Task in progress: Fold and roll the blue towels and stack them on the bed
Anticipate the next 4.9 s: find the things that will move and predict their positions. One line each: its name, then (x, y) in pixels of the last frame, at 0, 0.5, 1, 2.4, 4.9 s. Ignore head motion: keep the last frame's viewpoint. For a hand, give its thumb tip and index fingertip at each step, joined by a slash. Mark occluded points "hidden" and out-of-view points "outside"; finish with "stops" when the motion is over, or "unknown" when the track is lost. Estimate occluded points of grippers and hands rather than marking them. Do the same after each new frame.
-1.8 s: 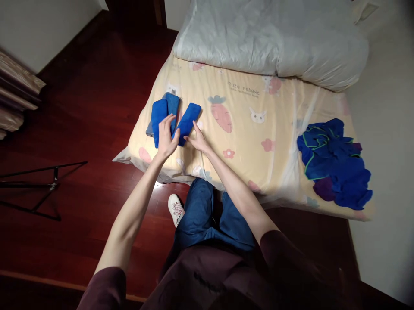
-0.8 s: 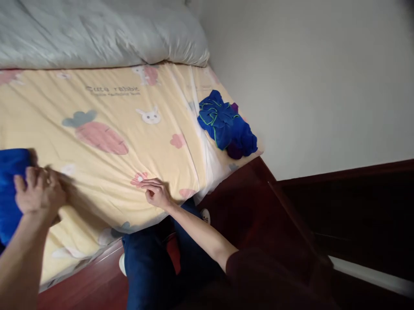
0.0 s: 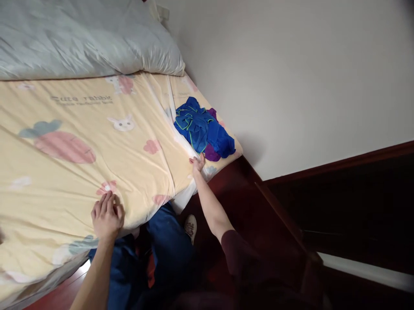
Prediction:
blue towel with green trim: (196, 126) (195, 125) (200, 121) (139, 227) (80, 256)
left hand: (119, 205)/(116, 193) (118, 206)/(115, 194) (119, 206)/(116, 194) outside unknown
right hand: (194, 157)/(201, 153) (196, 148)/(197, 146) (217, 117)/(216, 115) (122, 285)/(123, 258) (218, 170)/(210, 167)

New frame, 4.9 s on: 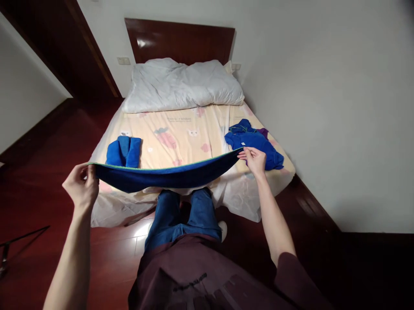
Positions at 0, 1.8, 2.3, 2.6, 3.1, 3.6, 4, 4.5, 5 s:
blue towel with green trim: (167, 177) (180, 139) (187, 159) stops
right hand: (244, 146)/(241, 150) (240, 138)/(241, 141) (227, 165)/(232, 172) (227, 172)/(231, 175) (222, 168)/(223, 161) (184, 171)/(186, 165) (185, 171)/(186, 164) (195, 172)/(198, 165) (215, 172)/(221, 167)

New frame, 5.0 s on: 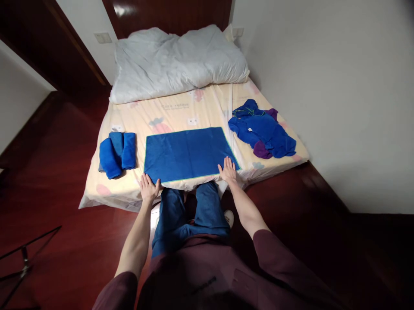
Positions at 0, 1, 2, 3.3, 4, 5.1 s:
left hand: (159, 180)/(146, 174) (186, 158)/(185, 151) (173, 159)/(167, 153) (157, 162)/(149, 156) (187, 146)/(185, 139) (161, 146)/(155, 141)
right hand: (220, 165)/(226, 158) (187, 157)/(185, 150) (197, 155)/(199, 148) (223, 151)/(227, 145) (184, 147)/(183, 140) (218, 140)/(221, 135)

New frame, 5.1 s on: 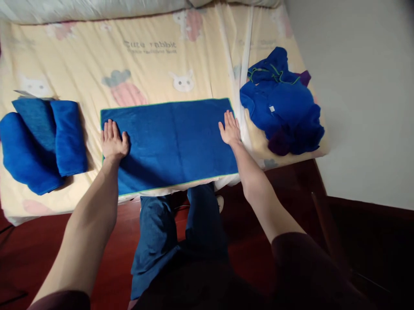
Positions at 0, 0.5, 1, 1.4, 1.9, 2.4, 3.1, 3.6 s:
left hand: (127, 133)/(115, 121) (166, 121)/(161, 108) (161, 116)/(156, 105) (120, 116)/(106, 107) (123, 146)/(108, 135) (135, 215)/(124, 202) (161, 237)/(163, 226) (159, 235)/(162, 227)
right hand: (220, 122)/(225, 113) (174, 119)/(172, 107) (180, 113)/(180, 102) (221, 105)/(225, 97) (223, 129)/(227, 117) (237, 173)/(240, 161) (194, 203)/(192, 201) (186, 195)/(185, 190)

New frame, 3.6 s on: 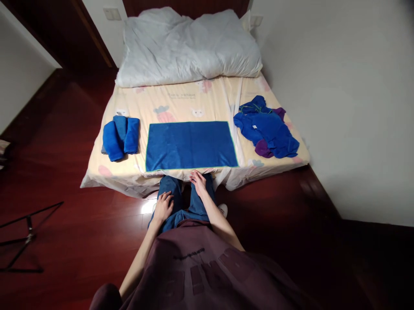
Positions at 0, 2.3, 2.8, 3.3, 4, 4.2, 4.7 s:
blue towel with green trim: (190, 146) (191, 142) (191, 136) (192, 117) (185, 109) (185, 121) (180, 155)
right hand: (194, 172)/(194, 171) (195, 169)/(193, 168) (200, 162)/(197, 168) (246, 126)/(249, 139) (276, 67)/(280, 69) (272, 91)/(278, 90) (256, 126)/(262, 121)

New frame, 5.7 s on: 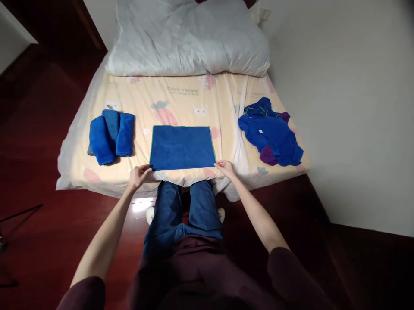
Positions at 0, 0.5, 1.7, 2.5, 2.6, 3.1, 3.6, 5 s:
blue towel with green trim: (183, 147) (184, 149) (184, 158) (184, 157) (184, 156) (184, 157) (183, 152) (184, 148)
left hand: (152, 168)/(151, 165) (149, 170)/(147, 170) (155, 135)/(152, 137) (152, 131)/(149, 132) (152, 130)/(149, 132) (155, 139)/(153, 137) (155, 129)/(152, 126) (184, 153)/(183, 143)
right hand: (212, 163)/(216, 164) (218, 165)/(218, 162) (207, 134)/(210, 135) (208, 130)/(211, 133) (208, 130)/(210, 133) (206, 136)/(208, 134) (208, 130)/(209, 129) (186, 151)/(188, 140)

